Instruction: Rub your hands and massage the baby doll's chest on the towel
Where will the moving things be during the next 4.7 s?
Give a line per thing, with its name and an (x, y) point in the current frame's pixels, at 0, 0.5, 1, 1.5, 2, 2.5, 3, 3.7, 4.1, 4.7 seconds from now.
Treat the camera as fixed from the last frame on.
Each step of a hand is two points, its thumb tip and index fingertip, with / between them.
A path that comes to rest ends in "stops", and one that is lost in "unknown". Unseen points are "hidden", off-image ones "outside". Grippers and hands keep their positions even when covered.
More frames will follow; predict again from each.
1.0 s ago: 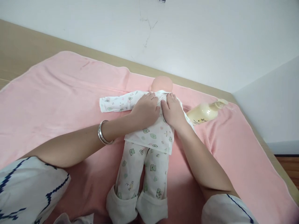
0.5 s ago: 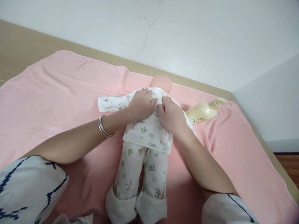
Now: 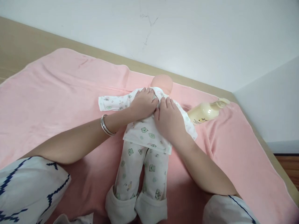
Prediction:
left hand: (154, 97)/(154, 98) (155, 98)/(155, 93) (157, 104)/(158, 98) (153, 98)/(152, 103) (153, 98)/(153, 104) (156, 103)/(157, 106) (155, 96)/(154, 97) (153, 99)/(155, 106) (156, 102)/(155, 104) (154, 94)/(154, 97)
right hand: (158, 106)/(162, 97) (161, 99)/(165, 92) (161, 100)/(164, 93) (159, 104)/(158, 99) (159, 104)/(162, 96) (163, 98)/(164, 96) (161, 102)/(158, 103) (160, 104)/(159, 100) (162, 99)/(160, 102) (159, 103)/(157, 102)

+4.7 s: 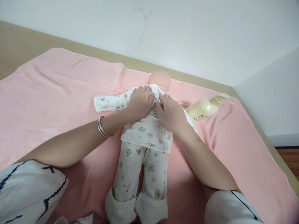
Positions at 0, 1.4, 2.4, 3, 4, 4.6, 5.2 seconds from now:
left hand: (151, 92)/(151, 95) (151, 95)/(150, 102) (150, 93)/(151, 91) (150, 95)/(151, 98) (149, 94)/(153, 90) (150, 95)/(153, 96) (190, 72)/(197, 78)
right hand: (157, 101)/(155, 100) (157, 101)/(157, 95) (157, 97)/(160, 90) (164, 97)/(161, 85) (163, 99)/(160, 83) (153, 103)/(154, 92) (198, 90)/(189, 80)

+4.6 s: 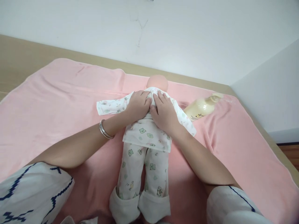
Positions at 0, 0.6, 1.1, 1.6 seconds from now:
left hand: (149, 97)/(151, 99) (184, 75)/(191, 80) (221, 60)/(220, 85) (180, 73)/(184, 89)
right hand: (152, 105)/(152, 94) (192, 91)/(183, 82) (212, 70)/(197, 86) (203, 74)/(196, 92)

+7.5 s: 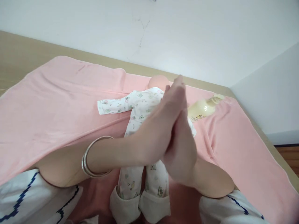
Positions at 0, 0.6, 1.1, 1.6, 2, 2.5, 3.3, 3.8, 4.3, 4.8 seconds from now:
right hand: (178, 111)/(183, 77) (210, 75)/(191, 60) (161, 101)/(164, 72) (155, 97)/(146, 91) (148, 111)/(148, 98) (151, 108)/(154, 95) (147, 110)/(145, 97) (156, 100)/(161, 91) (158, 99)/(159, 94) (157, 106)/(157, 97)

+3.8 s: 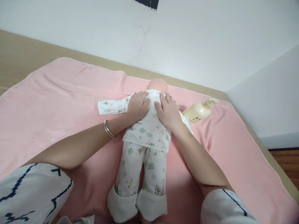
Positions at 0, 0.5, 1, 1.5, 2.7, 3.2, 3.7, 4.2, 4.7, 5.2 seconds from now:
left hand: (147, 98)/(149, 95) (150, 100)/(152, 98) (151, 100)/(151, 101) (146, 98)/(149, 103) (151, 100)/(152, 100) (148, 100)/(148, 103) (149, 101)/(150, 104) (148, 100)/(148, 104) (149, 103)/(151, 105) (151, 107)/(154, 108)
right hand: (156, 102)/(160, 94) (157, 102)/(159, 97) (156, 109)/(156, 100) (152, 111)/(154, 100) (157, 102)/(159, 94) (152, 112)/(155, 100) (156, 106)/(158, 98) (154, 111)/(156, 100) (155, 108)/(159, 97) (157, 104)/(161, 93)

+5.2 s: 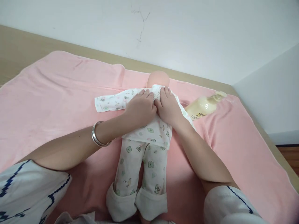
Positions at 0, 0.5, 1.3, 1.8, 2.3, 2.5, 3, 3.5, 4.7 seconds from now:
left hand: (151, 102)/(154, 104) (147, 93)/(149, 96) (145, 92)/(147, 97) (148, 94)/(150, 99) (148, 98)/(149, 104) (147, 90)/(149, 97) (145, 92)/(150, 91) (144, 93)/(150, 91) (148, 94)/(150, 90)
right hand: (157, 98)/(161, 87) (153, 102)/(156, 89) (148, 108)/(150, 94) (152, 104)/(159, 93) (156, 98)/(161, 89) (148, 109)/(153, 96) (155, 99)/(155, 88) (155, 98)/(152, 86) (165, 93)/(162, 77)

